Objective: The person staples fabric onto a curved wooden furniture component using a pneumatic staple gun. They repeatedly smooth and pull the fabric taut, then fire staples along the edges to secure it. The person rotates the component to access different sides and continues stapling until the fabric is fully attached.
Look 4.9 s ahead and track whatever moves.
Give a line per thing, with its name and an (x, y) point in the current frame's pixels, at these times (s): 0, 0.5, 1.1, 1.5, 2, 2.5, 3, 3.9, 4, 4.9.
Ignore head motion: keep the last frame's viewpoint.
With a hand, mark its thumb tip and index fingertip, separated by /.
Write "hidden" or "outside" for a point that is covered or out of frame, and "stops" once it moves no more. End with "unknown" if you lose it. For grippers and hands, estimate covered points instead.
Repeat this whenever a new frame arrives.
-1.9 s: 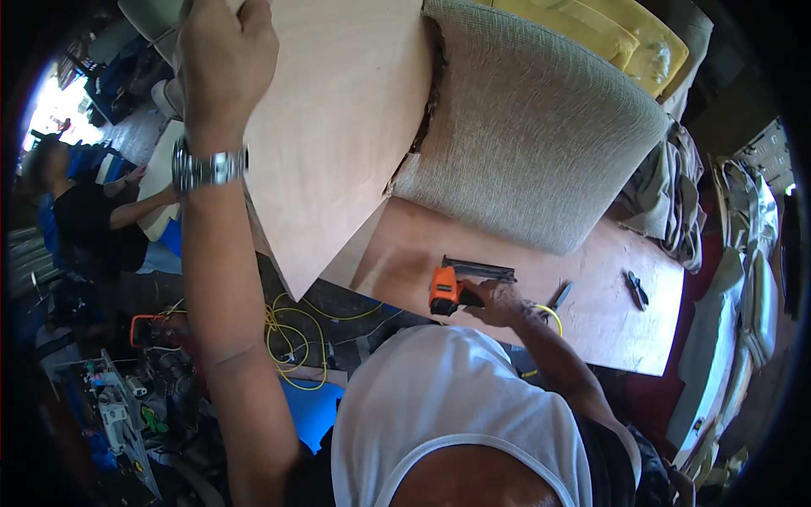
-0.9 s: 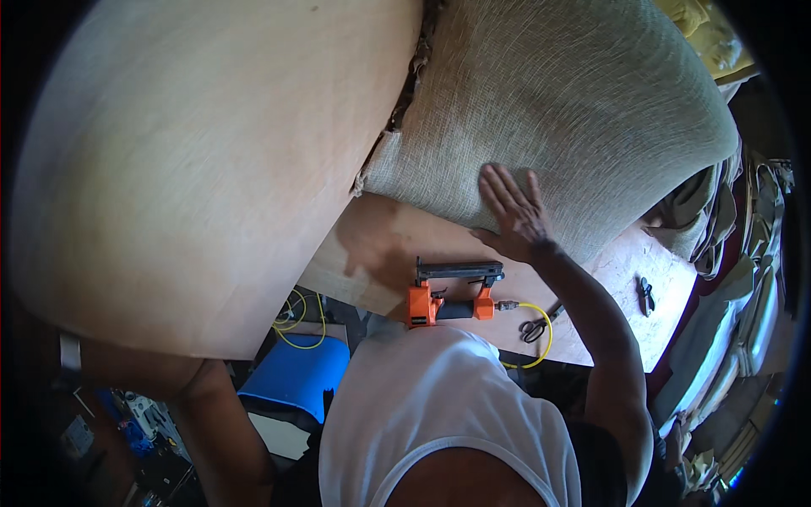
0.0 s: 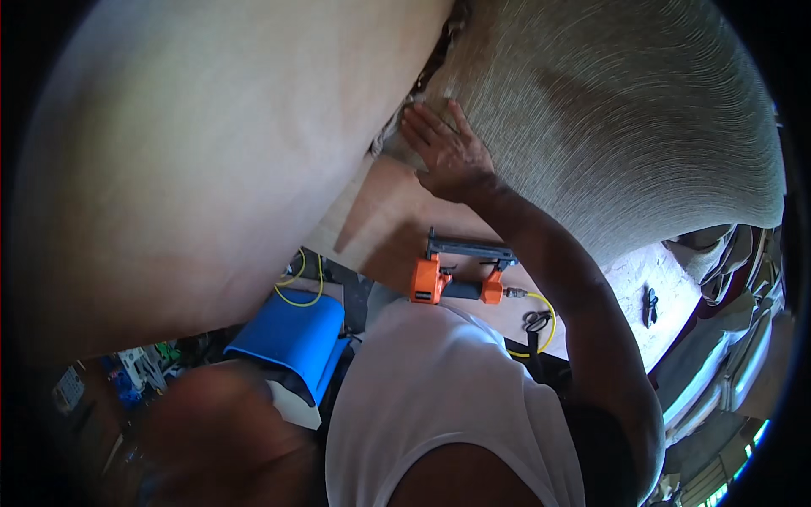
plywood chair shell with beige upholstered back: (463, 82) (482, 93) (515, 111) (508, 87) (516, 94) (511, 78) (539, 98) (493, 64) (495, 58) (503, 28)
orange pneumatic staple gun: (459, 275) (459, 275) (459, 275) (459, 275) (459, 275) (459, 275) (459, 275) (474, 269) (508, 249) (453, 111)
left hand: (379, 427)/(286, 416) (409, 129)/(394, 121) (400, 116)/(390, 122) (403, 115)/(389, 119) (419, 106)/(395, 109) (395, 105)/(376, 120) (392, 102)/(384, 120) (417, 97)/(399, 108) (423, 98)/(406, 106) (421, 108)/(422, 110)
right hand: (419, 166)/(404, 125) (422, 160)/(413, 110) (489, 213)/(487, 165) (459, 176)/(454, 125) (440, 160)/(435, 107) (430, 143)/(418, 109) (433, 172)/(426, 149) (475, 293)/(485, 277) (498, 281)/(508, 272) (443, 85)/(449, 113)

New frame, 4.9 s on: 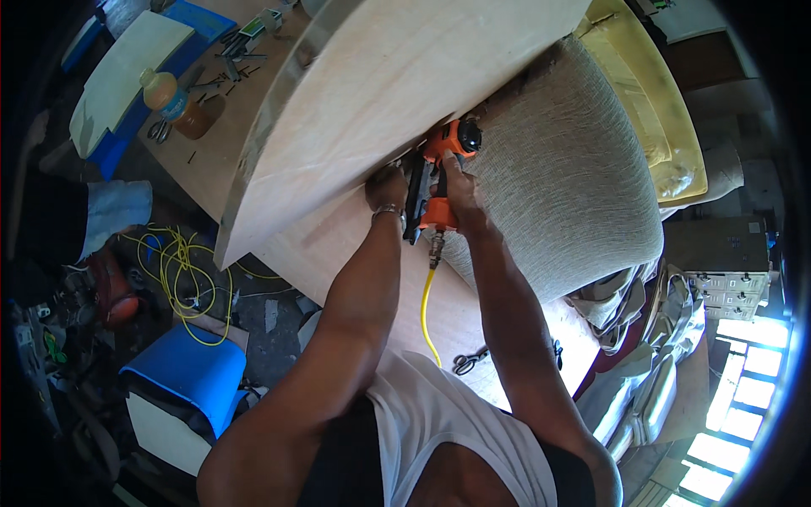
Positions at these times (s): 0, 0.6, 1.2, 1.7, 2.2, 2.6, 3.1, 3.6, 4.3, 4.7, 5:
plywood chair shell with beige upholstered back: (494, 127) (495, 121) (509, 129) (506, 136) (494, 139) (499, 132) (494, 130) (492, 139) (499, 135) (503, 145) (508, 128)
orange pneumatic staple gun: (438, 175) (437, 178) (442, 168) (439, 172) (438, 190) (433, 183) (429, 186) (427, 184) (450, 202) (423, 174) (441, 188)
left hand: (394, 169)/(390, 172) (392, 168)/(389, 169) (377, 175)/(372, 169) (385, 161)/(379, 157) (387, 159)/(385, 153) (392, 157)/(388, 154) (391, 163)/(384, 151) (196, 204)/(216, 184) (326, 114)/(327, 61) (291, 155)/(291, 118) (290, 170)/(297, 135)
right hand: (447, 153)/(435, 175) (448, 156)/(432, 173) (458, 145)/(439, 164) (453, 150)/(433, 171) (445, 172)/(433, 195) (449, 168)/(430, 185) (442, 170)/(425, 190) (437, 161)/(422, 182) (474, 187)/(444, 201) (435, 150)/(419, 168) (462, 171)/(436, 189)

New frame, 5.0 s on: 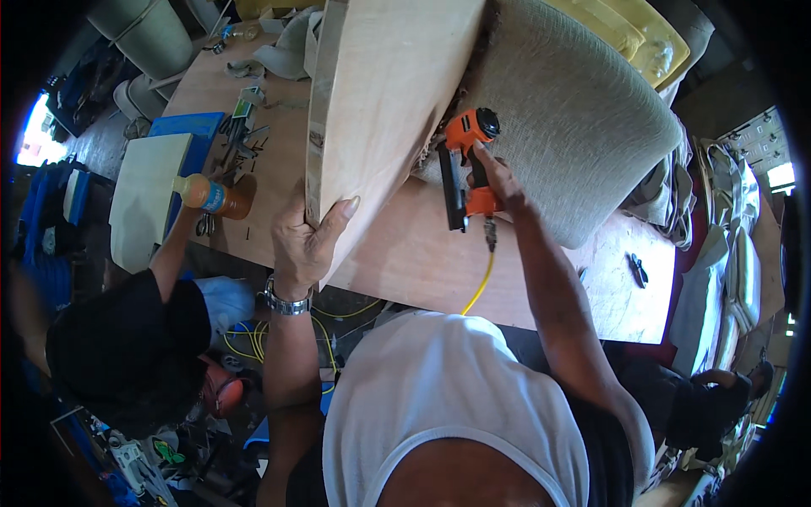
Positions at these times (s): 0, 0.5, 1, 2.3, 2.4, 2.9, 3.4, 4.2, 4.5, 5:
plywood chair shell with beige upholstered back: (494, 89) (485, 104) (474, 103) (497, 92) (500, 85) (491, 104) (499, 108) (477, 114) (458, 133) (483, 164)
orange pneumatic staple gun: (469, 165) (461, 167) (469, 166) (440, 183) (448, 181) (495, 242) (596, 307) (615, 296) stops
left hand: (345, 201)/(336, 174) (325, 247)/(320, 240) (317, 249)/(310, 239) (348, 249)/(338, 231) (354, 248)/(345, 230) (371, 261)/(356, 245) (354, 162)/(318, 159) (276, 21)/(231, 20) (217, 78)/(184, 73) (485, 236)/(479, 211)
right hand: (477, 142)/(465, 168) (456, 152)/(458, 176) (464, 149)/(458, 175) (445, 158)/(433, 167) (452, 157)/(439, 170) (489, 239)/(493, 245) (587, 315)/(587, 315) (591, 235)/(590, 231) (601, 232)/(582, 219) (605, 266)/(592, 256)

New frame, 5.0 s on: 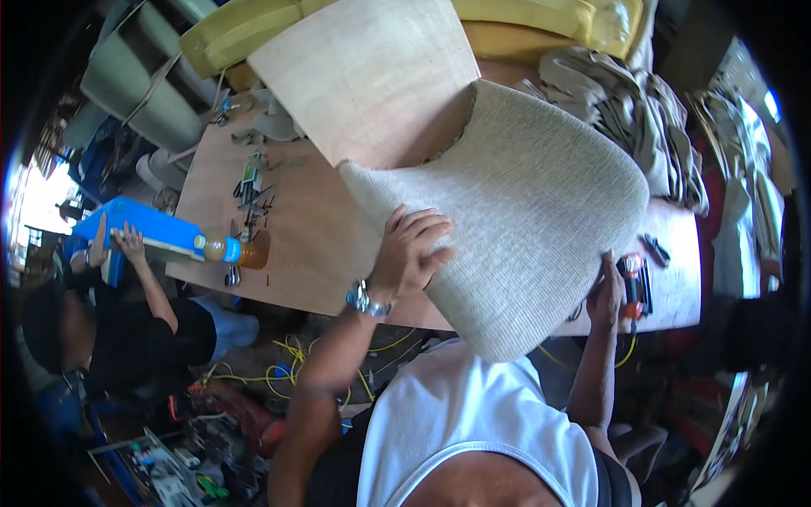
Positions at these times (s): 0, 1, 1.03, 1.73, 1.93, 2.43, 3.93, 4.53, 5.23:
plywood chair shell with beige upholstered back: (475, 184) (473, 219) (477, 232) (474, 145) (458, 149) (468, 158) (425, 314) (386, 326) (378, 369)
left hand: (454, 253)/(447, 230) (292, 273)/(326, 236) (280, 280)/(316, 237) outside unknown
right hand: (611, 257)/(597, 250) (650, 229)/(606, 201) (664, 230)/(615, 195) (653, 75)/(621, 66) (642, 76)/(617, 57) (659, 96)/(627, 81) (549, 349)/(507, 329) (445, 298)/(427, 311) (406, 427)/(310, 376)

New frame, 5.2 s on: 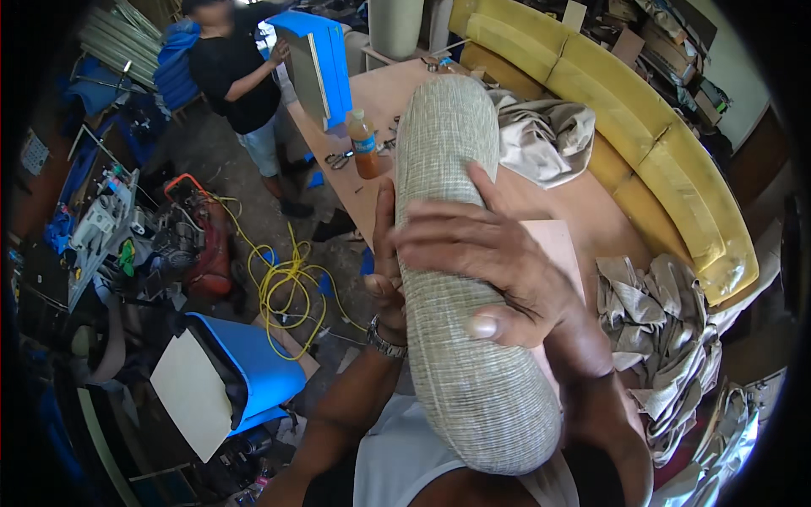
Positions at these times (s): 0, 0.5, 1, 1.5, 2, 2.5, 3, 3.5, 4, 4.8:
plywood chair shell with beige upholstered back: (469, 285) (474, 263) (466, 270) (482, 263) (477, 264) (476, 275) (478, 272) (475, 268) (485, 287) (514, 311)
left hand: (336, 288)/(389, 186) (331, 126)/(378, 86) (343, 159)/(393, 111) (304, 97)/(366, 51) (448, 130)/(470, 131) (384, 168)/(422, 147) (393, 314)/(428, 253) (364, 278)/(390, 212) (438, 312)/(440, 285) (420, 334)/(443, 330)
right hand: (472, 328)/(420, 242) (521, 256)/(491, 206) (487, 190)/(461, 134) (424, 172)/(408, 155) (510, 166)/(477, 112) (557, 257)/(466, 233) (533, 282)/(481, 256) (475, 477)/(484, 429) (512, 485)/(482, 395) (532, 477)/(526, 403)

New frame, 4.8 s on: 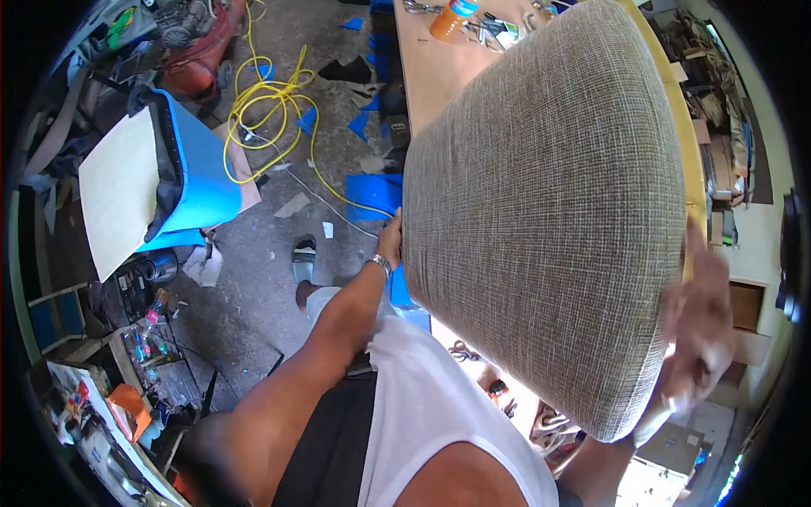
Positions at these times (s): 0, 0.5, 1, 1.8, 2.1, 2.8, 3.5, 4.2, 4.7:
plywood chair shell with beige upholstered back: (545, 228) (537, 225) (545, 217) (530, 213) (517, 220) (534, 242) (527, 232) (530, 251) (517, 231)
left hand: (395, 207)/(416, 217) (391, 192)/(411, 208) (384, 215)/(401, 240) (370, 214)/(380, 225) (360, 215)/(367, 229) (390, 242)/(397, 258) (395, 198)/(408, 209) (387, 185)/(378, 189) (377, 174)/(369, 180)
right hand: (649, 381)/(643, 299) (614, 22)/(579, 10) (595, 20)/outside outside outside (615, 14)/(603, 56) (639, 26)/(620, 65) (597, 53)/(579, 60) (627, 72)/(590, 50)

